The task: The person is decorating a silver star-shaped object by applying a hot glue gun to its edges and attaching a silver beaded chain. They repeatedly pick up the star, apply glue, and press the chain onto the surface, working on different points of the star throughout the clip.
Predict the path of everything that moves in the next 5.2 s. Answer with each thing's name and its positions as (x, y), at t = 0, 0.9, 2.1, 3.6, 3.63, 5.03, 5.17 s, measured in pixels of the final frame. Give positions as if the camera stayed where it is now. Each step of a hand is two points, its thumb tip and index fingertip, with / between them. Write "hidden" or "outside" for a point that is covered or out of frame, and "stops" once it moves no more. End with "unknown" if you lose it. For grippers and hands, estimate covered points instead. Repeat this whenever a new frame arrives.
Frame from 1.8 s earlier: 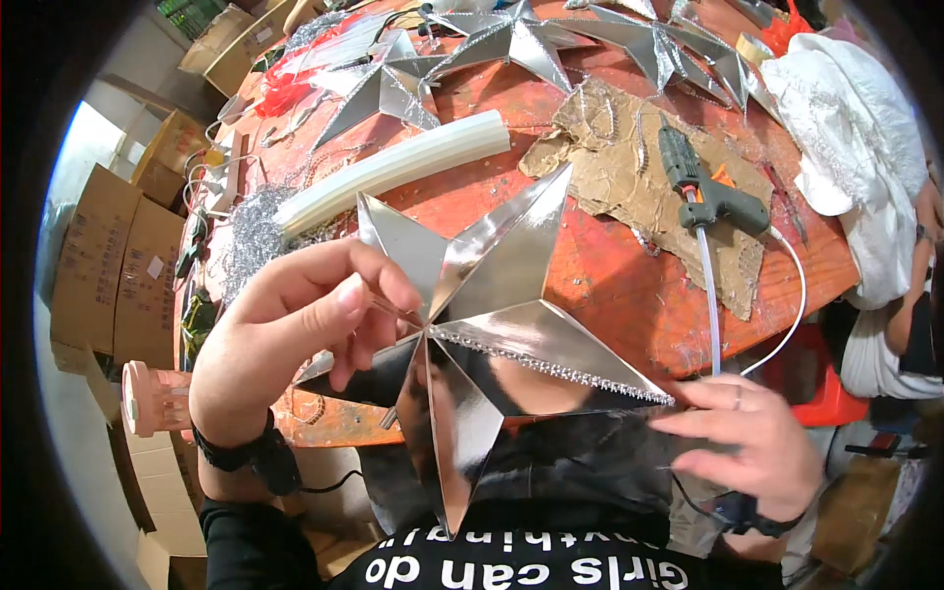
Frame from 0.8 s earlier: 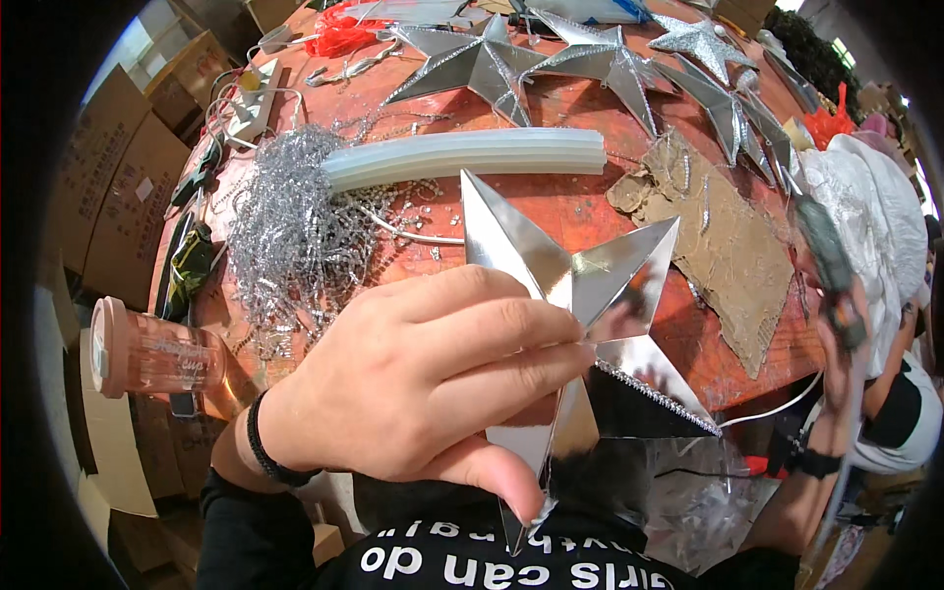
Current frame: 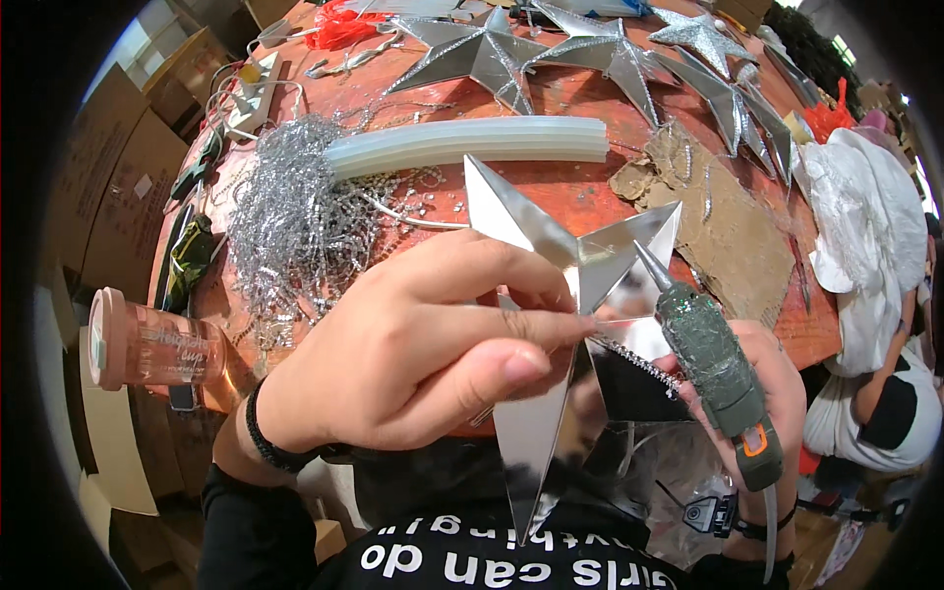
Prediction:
large silver star: (584, 322) (584, 327) (591, 325) (591, 325) (591, 325) (580, 310) (581, 303)
green hot glue gun: (714, 369) (684, 421) (694, 490) (630, 568) (631, 570) hidden hidden
left hand: (537, 360)/(570, 325) (428, 176)/(437, 167) (430, 188)/(423, 162) (464, 216)/(444, 202) (464, 217)/(441, 205) (272, 353)/(274, 331) (266, 360)/(260, 346)
right hand: (695, 385)/(703, 361) (715, 488)/(741, 418) (721, 518)/(734, 449) (681, 557)/(694, 528) (686, 554)/(694, 531) (693, 390)/(717, 315) (720, 331)/(738, 273)

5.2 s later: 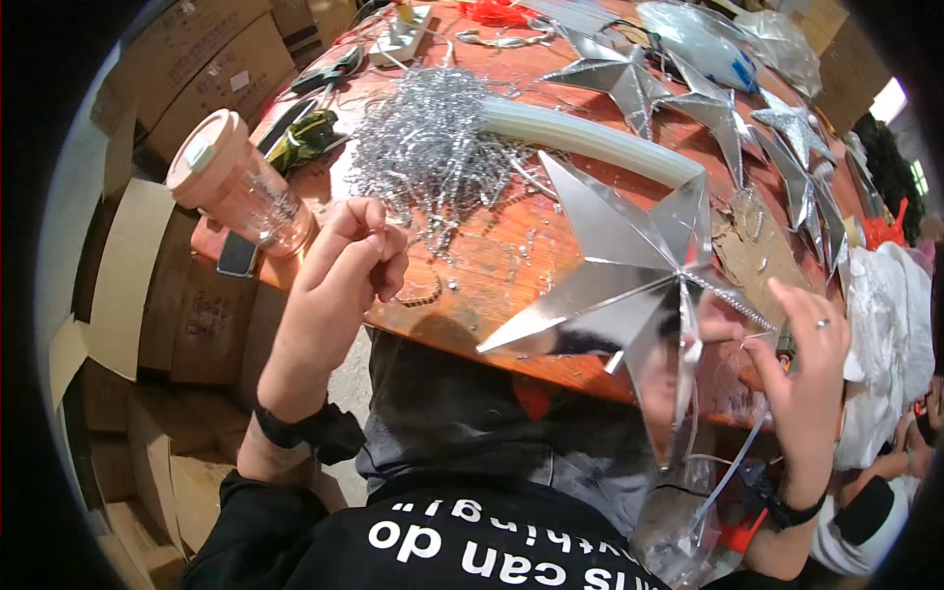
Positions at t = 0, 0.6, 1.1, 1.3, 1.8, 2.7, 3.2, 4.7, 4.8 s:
large silver star: (680, 273) (683, 271) (683, 271) (683, 271) (683, 271) (678, 276) (710, 285) stops
silver beaded chain strip: (425, 298) (425, 298) (396, 318) (412, 395) (574, 530) (743, 511) (772, 445) (714, 381) (714, 385)
left hand: (377, 240)/(378, 225) (341, 283)/(335, 270) (314, 312)/(282, 292) (317, 312)/(287, 279) (541, 522)/(524, 517) (567, 415)/(560, 347) (670, 456)/(704, 434) (653, 290)/(651, 274) (650, 292)/(651, 275)
right hand: (759, 349)/(783, 302) (470, 471)/(459, 454) (429, 362)/(429, 352) (459, 444)/(461, 435) (594, 529)/(601, 517) (795, 548)/(786, 513) (823, 455)/(830, 431) (728, 498)/(735, 498) (727, 499)/(728, 504)

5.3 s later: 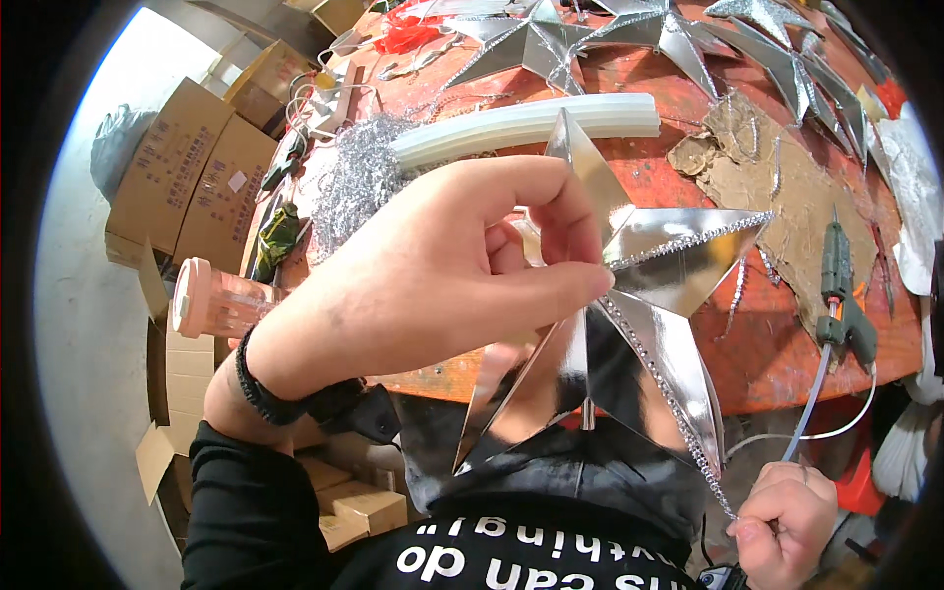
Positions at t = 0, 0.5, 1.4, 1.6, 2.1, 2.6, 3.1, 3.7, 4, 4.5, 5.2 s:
large silver star: (596, 286) (594, 279) (586, 278) (585, 277) (583, 273) (565, 264) (577, 281) (643, 297) stops
green hot glue gun: (841, 295) (841, 295) (841, 295) (841, 295) (841, 295) (841, 295) (839, 291) (923, 262) (783, 378) (738, 368) (714, 462)
silver beaded chain strip: (668, 395) (664, 388) (653, 380) (650, 377) (649, 371) (651, 353) (664, 368) (697, 312) stops
left hand: (579, 288)/(563, 268) (573, 281)/(563, 259) (578, 278)/(558, 254) (571, 272)/(555, 252) (589, 279)/(569, 256) (530, 179)/(547, 187) (494, 429)/(491, 236) (360, 157)/(387, 137) (376, 176)/(390, 153) (383, 176)/(394, 149) (371, 180)/(381, 151)
right hand: (744, 518)/(748, 523) (731, 515)/(744, 519) (729, 502)/(738, 507) (725, 499)/(732, 504) (711, 485)/(726, 489) (721, 463)/(731, 451) (858, 344)/(861, 292) (911, 309)/(918, 256) (778, 530)/(830, 353) (754, 482)/(811, 358) (730, 536)/(794, 429)

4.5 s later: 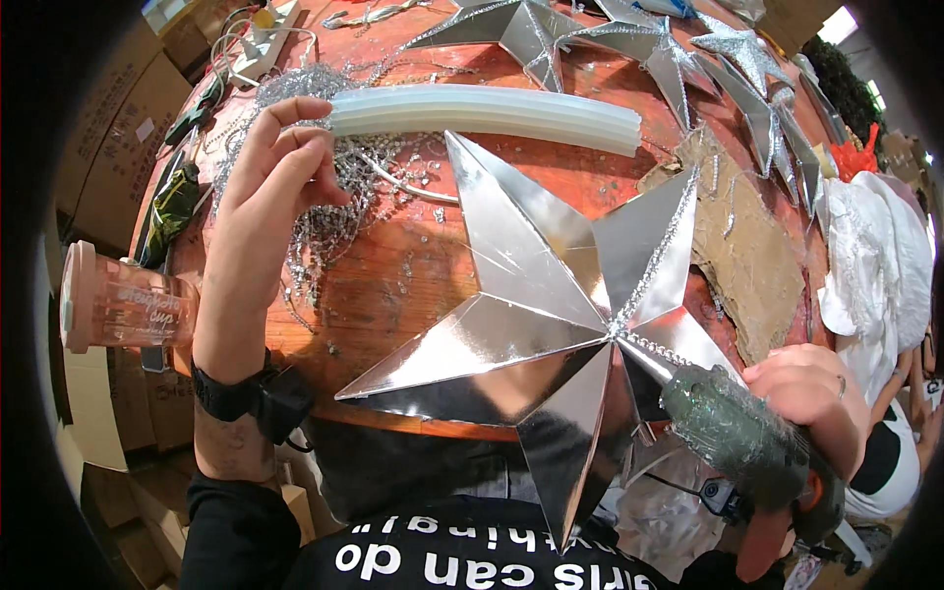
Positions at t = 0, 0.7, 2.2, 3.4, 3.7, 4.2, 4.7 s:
large silver star: (614, 335) (614, 335) (614, 335) (647, 350) (646, 370) stops
green hot glue gun: (746, 440) (714, 507) outside (773, 371) stops
silver beaded chain strip: (652, 350) (652, 350) (652, 350) (729, 367) (726, 391) stops
silver beaded chain strip: hidden hidden hidden hidden hidden (288, 309) (363, 375)
left hand: (312, 144)/(331, 111) (295, 147)/(312, 111) (317, 132)/(312, 94) (445, 472)/(393, 470) (296, 454)/(255, 455) (232, 423)/(209, 413) (241, 404)/(221, 398)
right hand: (722, 507)/(772, 409) (699, 547)/(744, 458) (689, 569)/(708, 538) (600, 553)/(602, 543) (435, 510)/(419, 496) (307, 390)/(306, 331) (424, 500)/(400, 450)

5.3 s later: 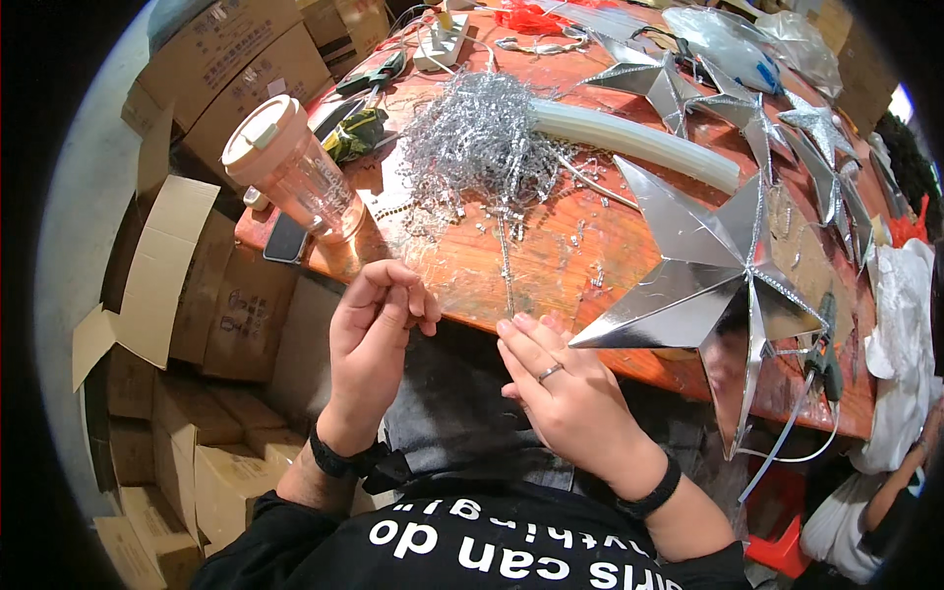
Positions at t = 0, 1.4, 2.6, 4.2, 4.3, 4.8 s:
large silver star: (748, 271) (748, 271) (743, 263) (768, 268) stops
silver beaded chain strip: (789, 296) (789, 296) (789, 271) (814, 268) stops
silver beaded chain strip: (507, 277) (511, 278) hidden (771, 429) (781, 416) (794, 398)
left hand: (404, 289)/(411, 273) (435, 296)/(417, 277) (457, 318)/(441, 309) (746, 413)/(750, 399) (742, 377)/(739, 356) (763, 344)/(738, 312)
right hand: (510, 393)/(511, 349) (529, 375)/(521, 354) (639, 445)/(692, 364) (771, 451)/(796, 420) (803, 466)/(817, 444) (826, 465)/(825, 459)

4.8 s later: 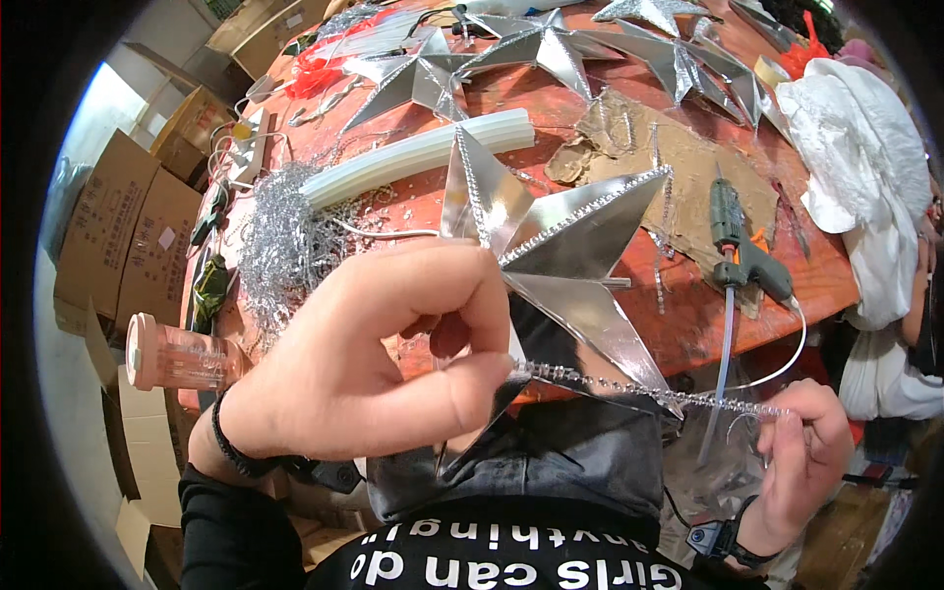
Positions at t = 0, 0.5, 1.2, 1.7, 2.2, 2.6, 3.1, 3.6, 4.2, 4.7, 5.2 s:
large silver star: (499, 268) (499, 268) (499, 268) (499, 268) (507, 276) (502, 279) (490, 279) (489, 282) (497, 286) (516, 296) (516, 296)
green hot glue gun: (736, 246) (736, 246) (736, 246) (736, 246) (736, 246) (736, 246) (736, 246) (736, 246) (736, 246) (735, 244) (875, 210)
silver beaded chain strip: (649, 392) (611, 362) (598, 344) (599, 350) (596, 355) (595, 353) (590, 349) (593, 341) (596, 337) stops
left hand: (496, 388)/(453, 360) (475, 311)/(455, 302) (479, 269)/(458, 260) (489, 281)/(458, 251) (494, 284)/(453, 251) (497, 282)/(467, 229) (495, 282)/(463, 225) (495, 281)/(469, 224) (321, 130)/(349, 122) (348, 175)/(361, 190) (383, 198)/(378, 209)
right hand: (778, 418)/(775, 410) (723, 460)/(729, 458) (718, 436)/(728, 436) (705, 439)/(716, 447) (689, 435)/(705, 446) (684, 435)/(703, 443) (686, 426)/(675, 400) (692, 392)/(677, 391) (729, 401)/(714, 377) (769, 290)/(756, 238) (885, 315)/(866, 198)

